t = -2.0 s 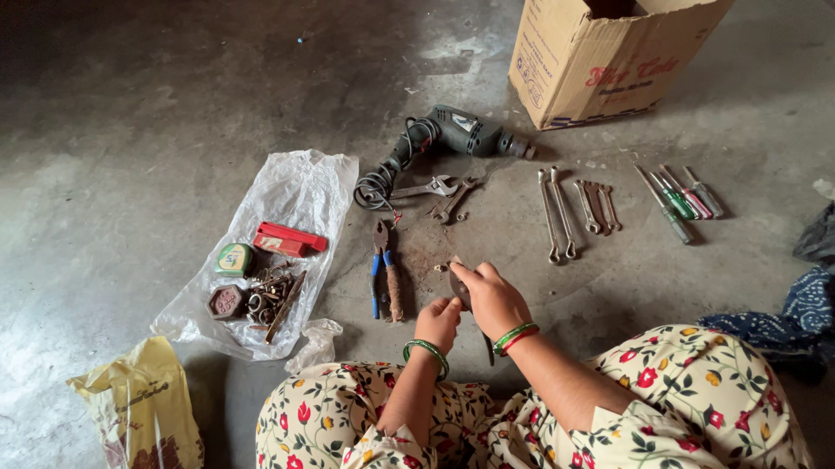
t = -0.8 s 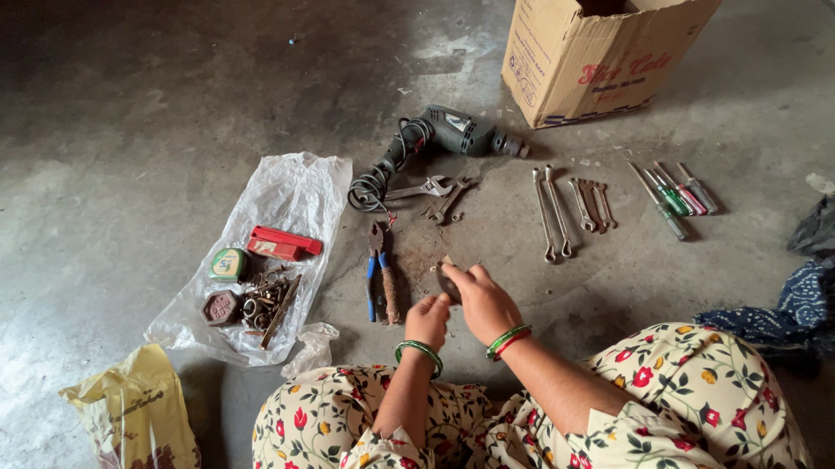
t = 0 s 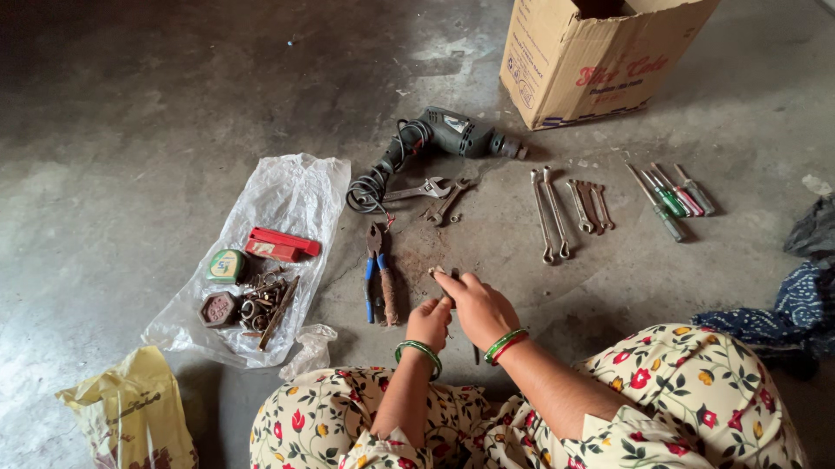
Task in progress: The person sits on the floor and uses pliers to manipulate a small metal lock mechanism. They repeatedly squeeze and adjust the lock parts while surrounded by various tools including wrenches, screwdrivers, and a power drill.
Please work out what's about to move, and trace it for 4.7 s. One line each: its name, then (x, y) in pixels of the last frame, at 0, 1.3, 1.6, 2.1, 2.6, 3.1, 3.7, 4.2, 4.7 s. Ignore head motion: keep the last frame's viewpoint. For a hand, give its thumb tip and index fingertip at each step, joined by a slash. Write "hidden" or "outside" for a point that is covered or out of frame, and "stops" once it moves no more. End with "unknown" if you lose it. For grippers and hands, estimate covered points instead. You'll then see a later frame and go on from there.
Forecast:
rusty metal pliers: (447, 298) (447, 297) (443, 292) (441, 290) (443, 294) (448, 292) (436, 281) (447, 294) (449, 294)
left hand: (447, 296)/(453, 308) (436, 294)/(444, 305) (432, 292)/(441, 302) (428, 289)/(436, 300) (426, 289)/(435, 301) (442, 295)/(449, 305) stops
right hand: (458, 294)/(437, 273) (465, 297)/(441, 269) (464, 298)/(443, 271) (466, 301)/(444, 274) (466, 291)/(448, 264) (465, 292)/(450, 277) (460, 298)/(434, 280) (457, 284)/(458, 298) (464, 291)/(446, 274)

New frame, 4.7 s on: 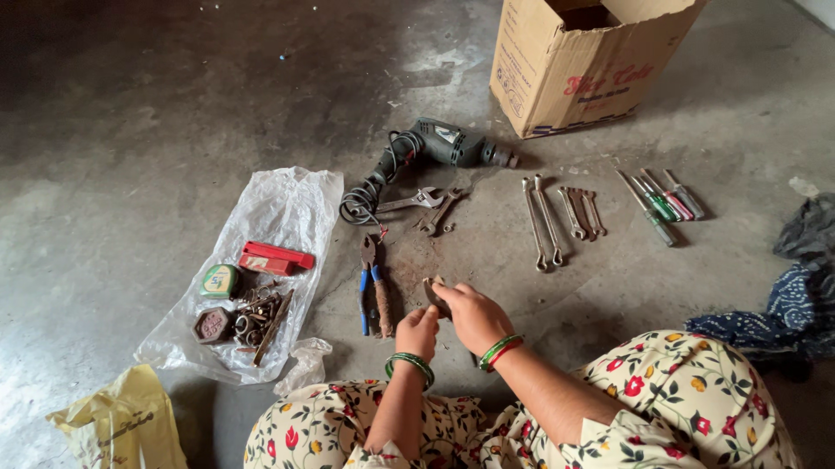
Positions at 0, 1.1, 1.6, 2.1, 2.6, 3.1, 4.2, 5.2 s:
rusty metal pliers: (441, 304) (440, 300) (437, 296) (446, 299) (429, 296) (425, 293) (437, 306) (431, 307)
left hand: (433, 305)/(441, 313) (434, 307)/(441, 321) (435, 305)/(443, 314) (443, 306)/(450, 317) (430, 304)/(440, 314) (423, 305)/(435, 311) (431, 311)/(430, 298) (425, 302)/(419, 291)
right hand: (454, 301)/(437, 284) (456, 296)/(441, 282) (439, 301)/(438, 302) (449, 292)/(429, 275) (445, 307)/(430, 299) (457, 316)/(433, 302) (452, 307)/(445, 286) (446, 303)/(430, 296)

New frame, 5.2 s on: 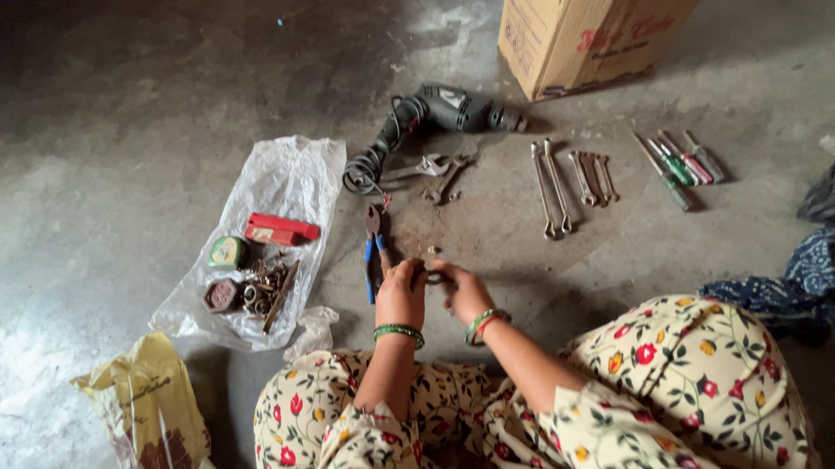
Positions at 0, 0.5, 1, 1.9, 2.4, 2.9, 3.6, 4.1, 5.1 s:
left hand: (425, 272)/(419, 262) (423, 272)/(417, 262) (417, 271)/(409, 267) (416, 286)/(421, 288) (418, 287)/(417, 284) (416, 289)/(414, 288) (416, 287)/(411, 286) (418, 287)/(414, 287) (419, 292)/(414, 293)
right hand: (447, 274)/(431, 267) (443, 279)/(431, 265) (442, 290)/(427, 267) (442, 278)/(445, 288) (456, 293)/(432, 277) (461, 270)/(453, 254) (463, 273)/(457, 258) (458, 283)/(446, 272) (459, 280)/(453, 261)

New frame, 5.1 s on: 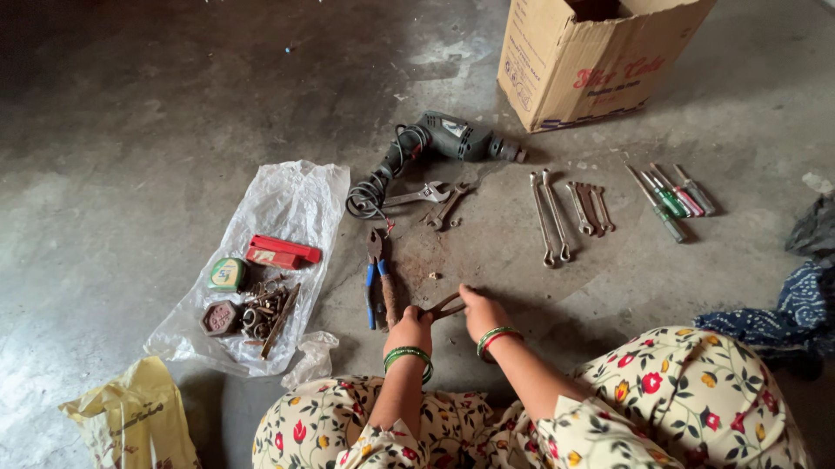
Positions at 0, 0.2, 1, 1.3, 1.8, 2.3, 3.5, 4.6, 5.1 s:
left hand: (427, 314)/(420, 315) (427, 310)/(420, 312) (427, 311)/(420, 311) (428, 307)/(420, 309) (427, 310)/(422, 313) (430, 308)/(426, 311) (432, 307)/(437, 317) (435, 325)/(430, 308) (433, 323)/(427, 303)
right hand: (466, 303)/(459, 284) (447, 306)/(450, 317) (456, 301)/(455, 323) (445, 322)/(431, 301) (466, 286)/(467, 308) (468, 283)/(468, 300) (456, 297)/(453, 293) (483, 295)/(471, 277) (450, 296)/(458, 316)

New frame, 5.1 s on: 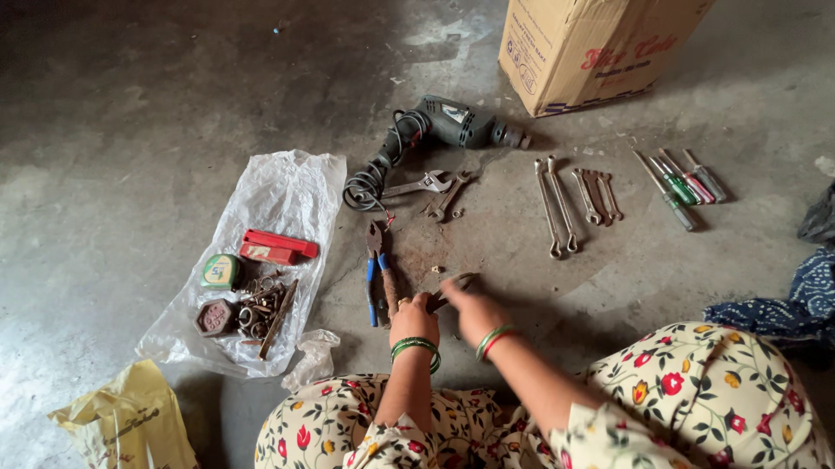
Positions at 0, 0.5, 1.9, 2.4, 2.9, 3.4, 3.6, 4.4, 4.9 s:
left hand: (433, 315)/(427, 294) (435, 313)/(426, 294) (436, 311)/(428, 294) (442, 308)/(429, 295) (447, 311)/(438, 307) (440, 306)/(434, 303) (434, 304)/(430, 302) (436, 310)/(428, 296) (429, 297)/(432, 298)
right hand: (450, 288)/(459, 307) (446, 302)/(436, 290) (459, 281)/(457, 285) (458, 306)/(440, 287) (463, 272)/(466, 290) (466, 281)/(461, 267) (439, 286)/(446, 295) (447, 295)/(438, 286) (466, 286)/(455, 270)

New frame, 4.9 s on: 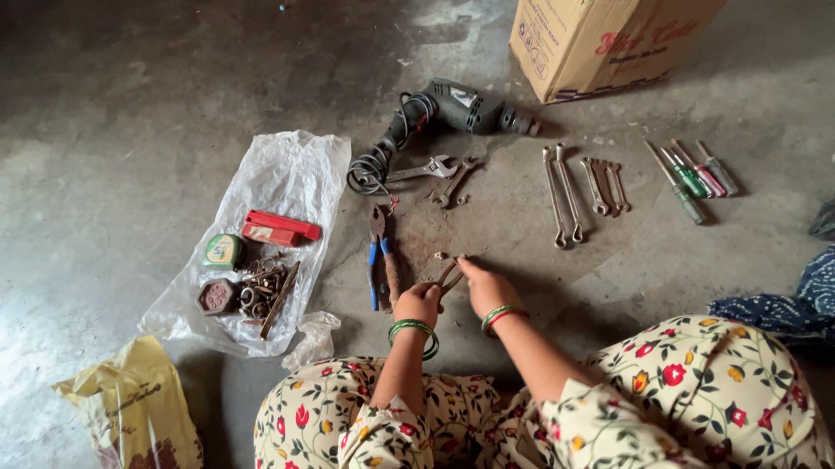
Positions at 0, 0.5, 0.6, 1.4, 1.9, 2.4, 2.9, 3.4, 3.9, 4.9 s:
rusty metal pliers: (446, 279) (443, 289) (445, 283) (453, 271) (450, 277) (451, 275) (446, 276) (440, 286) (438, 271) (426, 279)
small piece of sandpaper: (465, 257) (478, 253) (481, 252) (502, 247) (454, 240) (463, 246) (457, 249) (450, 251) (443, 254) hidden
left hand: (434, 287)/(437, 288) (432, 296)/(439, 293) (430, 292)/(433, 291) (445, 288)/(442, 282) (431, 274)/(439, 254) (450, 263)/(444, 257) (437, 270)/(435, 258) (428, 269)/(426, 258) (428, 271)/(427, 256) (418, 267)/(414, 259)
right hand: (472, 278)/(461, 260) (460, 275)/(462, 291) (456, 304)/(435, 283) (494, 258)/(493, 247) (461, 264)/(455, 237) (461, 270)/(461, 250) (453, 278)/(445, 274) (436, 285)/(435, 247) (434, 279)/(440, 271) (432, 285)/(424, 260)

